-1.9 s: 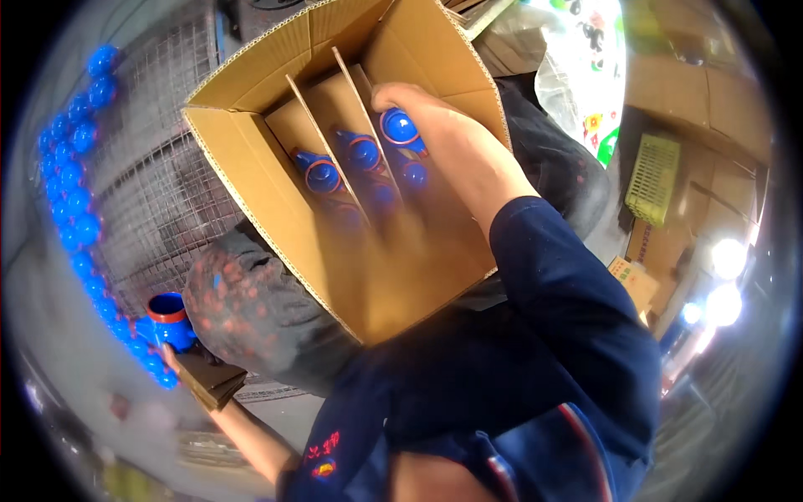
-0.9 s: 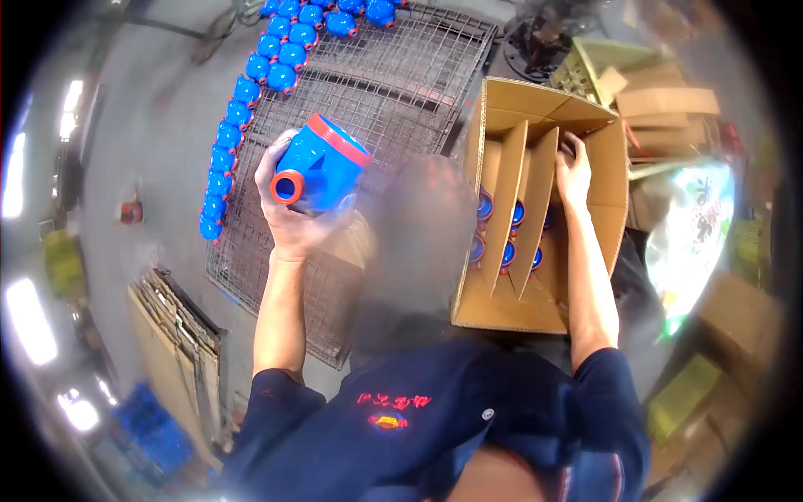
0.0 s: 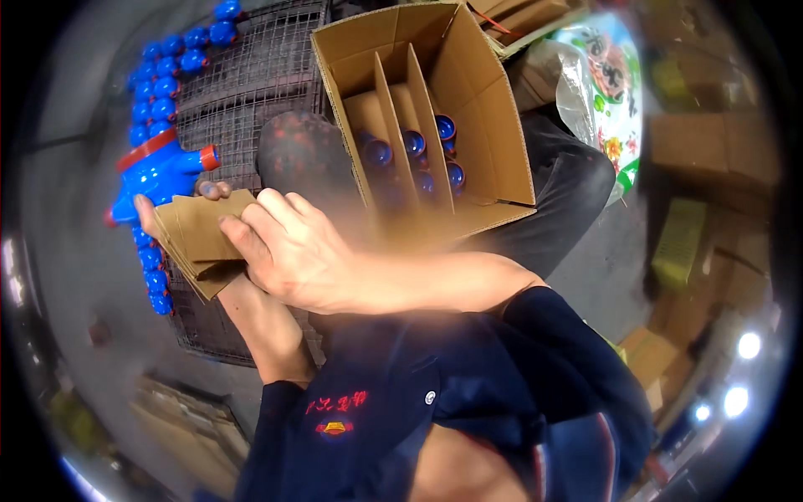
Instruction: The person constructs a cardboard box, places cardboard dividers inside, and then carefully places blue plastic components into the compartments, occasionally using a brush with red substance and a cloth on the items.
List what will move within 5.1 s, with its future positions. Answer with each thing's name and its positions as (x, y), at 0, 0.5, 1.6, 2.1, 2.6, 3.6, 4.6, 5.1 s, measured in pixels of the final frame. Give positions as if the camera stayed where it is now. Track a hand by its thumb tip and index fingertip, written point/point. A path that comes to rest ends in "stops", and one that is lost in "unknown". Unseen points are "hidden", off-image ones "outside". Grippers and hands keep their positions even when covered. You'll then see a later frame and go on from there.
blue housing with red rims: (158, 178) (162, 151) (351, 74) (358, 97) (362, 112) stops
stack of small cardboard dividers: (205, 238) (224, 200) (241, 140) (232, 143) (276, 33) (229, 84) (199, 224) (227, 299)
small cardboard divider: hidden hidden hidden hidden (420, 31) (445, 54) hidden hidden
blue housing with red rims: (160, 136) (160, 136) (160, 136) (160, 136) (160, 136) (160, 136) (174, 168) (210, 223)
left hand: (128, 206)/(192, 162) (180, 155)/(173, 154) (199, 128)/(228, 117) (198, 144)/(221, 125) (290, 3)/outside (210, 66)/(240, 52) (177, 193)/(188, 193) (199, 249)/(215, 263)
right hand: (254, 257)/(232, 224) (382, 112)/(384, 93) (347, 58)/(364, 51) (344, 113)/(346, 112) (409, 6)/(413, 5) (451, 50)/(460, 31) (431, 98)/(436, 86) (226, 111)/(215, 120)

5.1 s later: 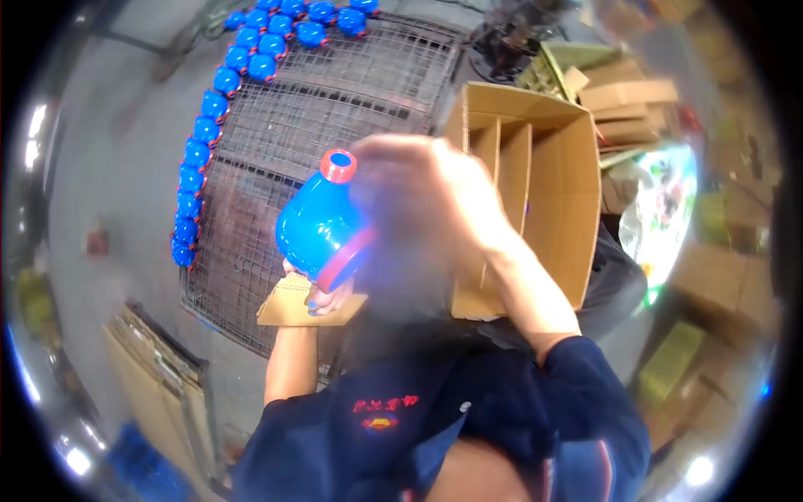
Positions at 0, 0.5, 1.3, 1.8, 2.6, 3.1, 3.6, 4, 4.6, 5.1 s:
stack of small cardboard dividers: (307, 304) (362, 317) (313, 114) (299, 130) (366, 322) (483, 217) (468, 179) (455, 150) (430, 102) (223, 262)
blue housing with red rims: (325, 226) (449, 243) hidden hidden (495, 167) (495, 167) (495, 167) hidden hidden hidden
blue housing with red rims: (311, 34) (311, 34) (311, 34) (317, 64) (446, 265) (621, 301) (581, 154) (519, 164) hidden hidden
left hand: (291, 241)/(309, 265) (382, 259)/(402, 284) (309, 80)/(316, 92) (296, 90)/(308, 96) (367, 271)/(387, 293) (547, 251)/(549, 229) (536, 206)/(533, 204) (511, 224)/(510, 225) (439, 39)/(440, 41) (202, 256)/(191, 270)
right hand: (423, 145)/(390, 136) (512, 234)/(482, 186) (482, 170)/(484, 172) (483, 167)/(485, 167) (454, 214)/(427, 174) (651, 290)/(640, 271) (569, 149)/(578, 146) (505, 160)/(514, 158) (522, 161)/(524, 153) (544, 144)/(543, 115)

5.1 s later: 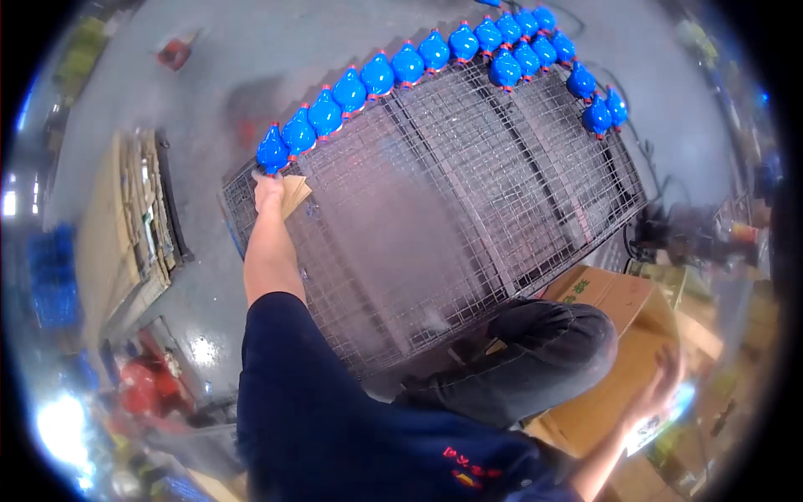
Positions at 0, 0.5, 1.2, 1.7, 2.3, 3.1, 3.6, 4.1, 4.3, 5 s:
stack of small cardboard dividers: (294, 195) (331, 286) (291, 169) (362, 368) (365, 350) (475, 402) (485, 378) (325, 180) (323, 156) (410, 361)
blue housing with red rims: (272, 151) (322, 227) (486, 349) (513, 398) (646, 385) hidden hidden hidden hidden hidden
blue housing with red rims: (299, 132) (299, 132) (275, 128) (363, 296) (380, 312) (490, 328) (620, 378) hidden hidden hidden
blue housing with red rims: (325, 114) (325, 114) (325, 114) (325, 114) (325, 114) (325, 114) (325, 114) (325, 114) (317, 106) (522, 284)
left hand: (278, 171)/(253, 172) (321, 246)/(338, 261) (286, 140)/(277, 156) (365, 325)/(359, 318) (393, 327)/(371, 306) (496, 355)/(514, 316) (556, 280)/(554, 316) (323, 142)/(299, 133) (321, 126)/(297, 127) (445, 302)/(451, 314)
right hand: (666, 367)/(679, 350) (450, 308)/(456, 280) (528, 287)/(463, 284) (567, 319)/(497, 339) (666, 388)/(658, 360) (532, 323)/(541, 314) (646, 361)/(636, 345) (569, 356)/(566, 351) (543, 357)/(548, 354) (629, 334)/(638, 323)

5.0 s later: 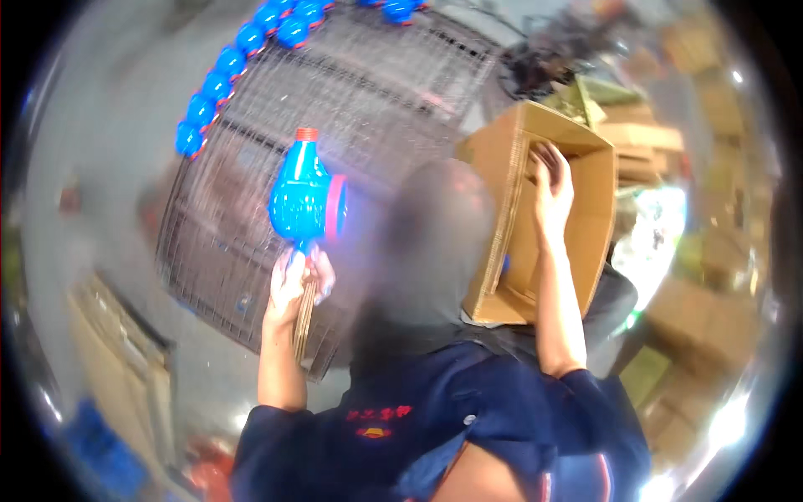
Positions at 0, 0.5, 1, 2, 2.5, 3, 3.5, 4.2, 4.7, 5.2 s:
stack of small cardboard dividers: (305, 314) (457, 333) (516, 246) (563, 358) (588, 363) (591, 375) (591, 368) (610, 339) (452, 320) (552, 167)
blue housing with red rims: (305, 198) (622, 285) (627, 250) (641, 348) (644, 337) (646, 359) (650, 348) (673, 342) (541, 229) (532, 263)
paintbrush with yellow handle: hidden hidden hidden (626, 391) (534, 341) (616, 396) (601, 386) hidden hidden hidden
left hand: (296, 250)/(320, 256) (463, 283)/(486, 306) (527, 239)/(526, 222) (593, 328)/(593, 311) (616, 327)/(615, 319) (616, 347)/(619, 339) (618, 337)/(622, 329) (657, 319)/(649, 302) (453, 308)/(457, 294) (563, 124)/(553, 127)
right hand: (542, 168)/(547, 152) (577, 288)/(612, 221) (597, 232)/(619, 222) (631, 337)/(645, 333) (536, 345)/(533, 345) (606, 421)/(611, 415) (596, 406)/(597, 400) (660, 330)/(665, 298) (529, 210)/(538, 216) (556, 200)/(552, 194)

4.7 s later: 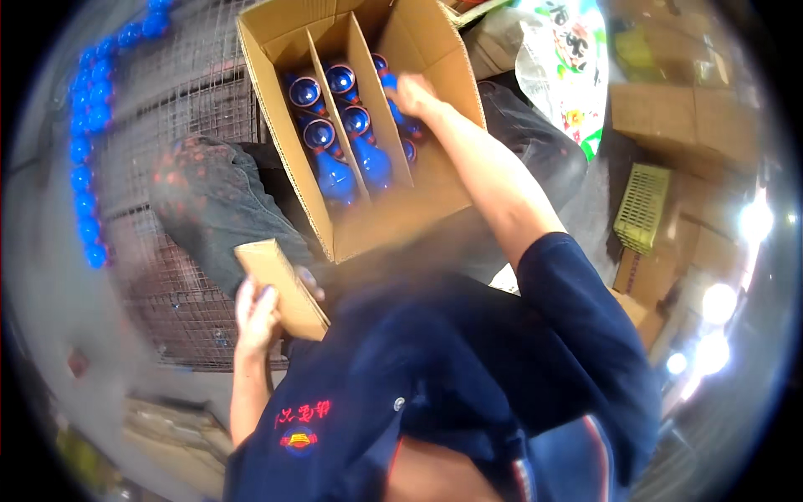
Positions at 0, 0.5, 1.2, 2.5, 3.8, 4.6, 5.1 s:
stack of small cardboard dividers: (284, 289) (259, 66) (274, 34) (142, 265) hidden (257, 315) (219, 296)
blue housing with red rims: (401, 105) (405, 149) hidden hidden hidden hidden hidden
blue housing with red rims: (95, 255) (95, 255) (95, 255) (95, 255) (235, 62) (327, 105) (317, 83)
blue housing with red rims: (89, 231) (89, 231) (89, 231) (89, 231) (95, 252) (222, 276) (192, 258)
left hand: (267, 281)/(282, 255) (206, 30)/(244, 24) outside (118, 252)/(124, 238) (100, 261)/(112, 260) (240, 289)/(224, 287) (206, 265)/(190, 262)
right hand: (384, 93)/(403, 92) (385, 68)/(387, 63) (310, 84)/(309, 70) (397, 127)/(399, 110) (183, 14)/(156, 45) (275, 129)/(289, 56) (303, 69)/(323, 50)

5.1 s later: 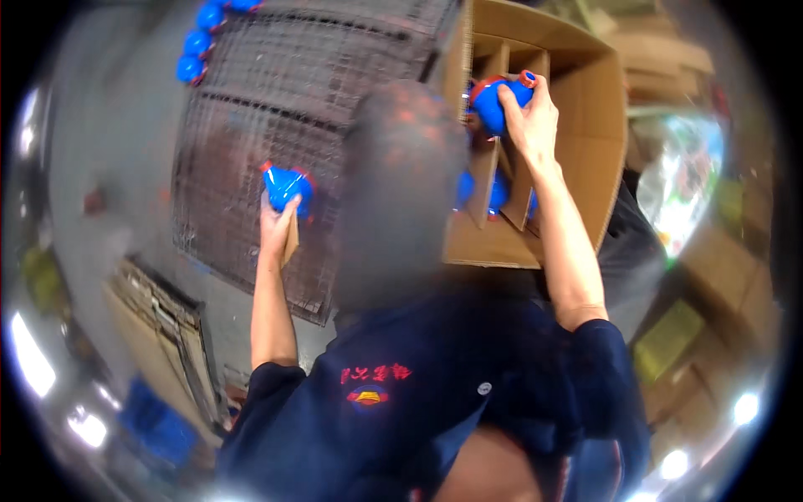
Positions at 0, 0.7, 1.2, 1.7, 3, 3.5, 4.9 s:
stack of small cardboard dividers: (291, 236) (293, 254) (357, 248) (247, 143) (298, 288) (431, 323) outside
blue housing with red rims: (501, 104) (480, 117) (467, 125) stops
blue housing with red rims: (286, 188) (259, 181) (590, 137) hidden hidden hidden (500, 136)
blue housing with red rims: (191, 69) (191, 69) (191, 69) (191, 69) (366, 160) (536, 220) (577, 116)
left hand: (295, 202)/(276, 189) (307, 194)/(232, 166) (329, 152)/(311, 120) (228, 120)/(235, 121) (303, 220)/(345, 242) (487, 275)/(491, 287) outside
right hand: (499, 87)/(519, 79) (470, 109)/(474, 89) (618, 105)/(609, 89) (519, 128)/(510, 123) (438, 98)/(355, 68) (620, 233)/(592, 201) (564, 90)/(581, 96)

